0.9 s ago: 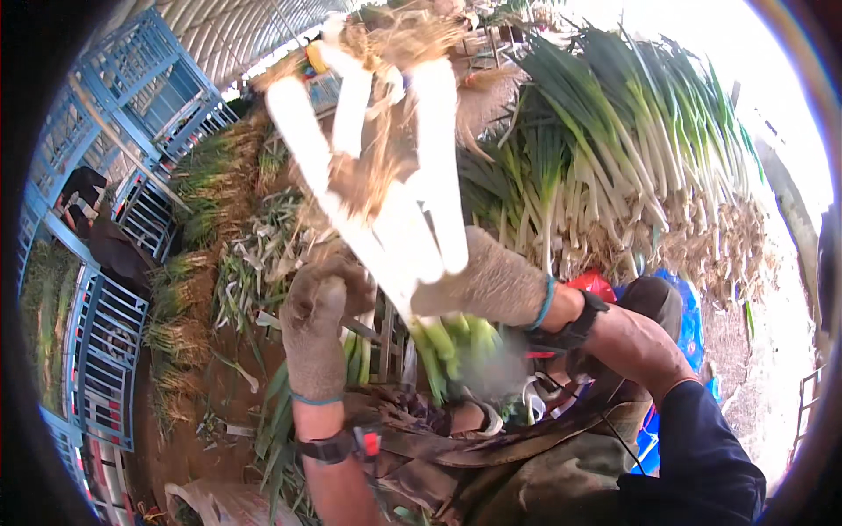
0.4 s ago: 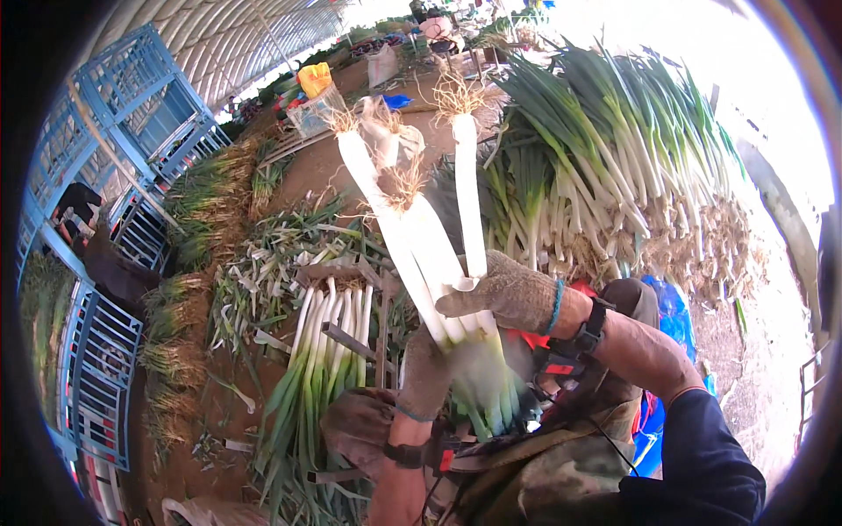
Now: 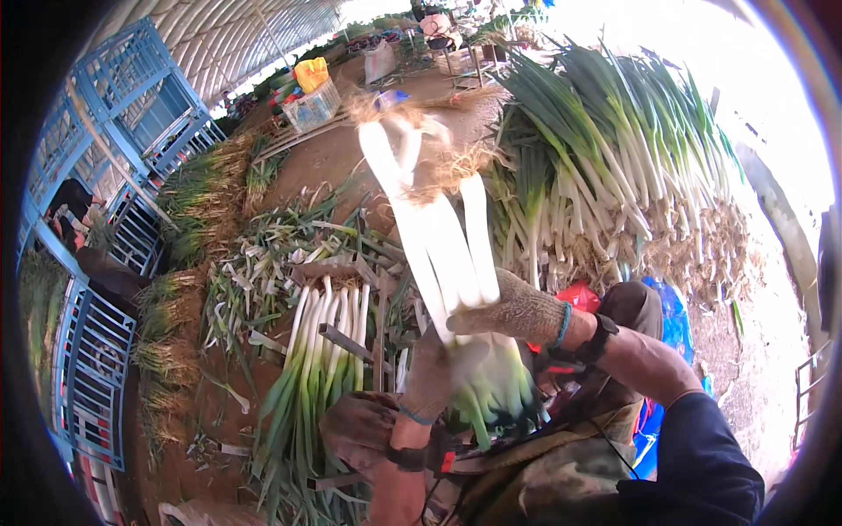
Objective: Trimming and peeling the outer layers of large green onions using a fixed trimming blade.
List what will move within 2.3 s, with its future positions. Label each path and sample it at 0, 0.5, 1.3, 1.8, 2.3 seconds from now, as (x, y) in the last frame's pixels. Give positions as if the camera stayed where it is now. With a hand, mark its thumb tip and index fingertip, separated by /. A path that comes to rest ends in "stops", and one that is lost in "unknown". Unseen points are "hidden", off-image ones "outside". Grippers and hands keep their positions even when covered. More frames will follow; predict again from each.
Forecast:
bunch of peeled green onions: (463, 296) (505, 283) (467, 251) (248, 360) (272, 359)
left hand: (478, 347)/(471, 318) (481, 339)/(484, 319) (510, 307)/(423, 277) (199, 223)/(154, 151) (267, 384)/(254, 363)
right hand: (454, 328)/(448, 312) (504, 296)/(482, 279) (467, 281)/(441, 265) (380, 203)/(363, 193) (455, 305)/(456, 305)

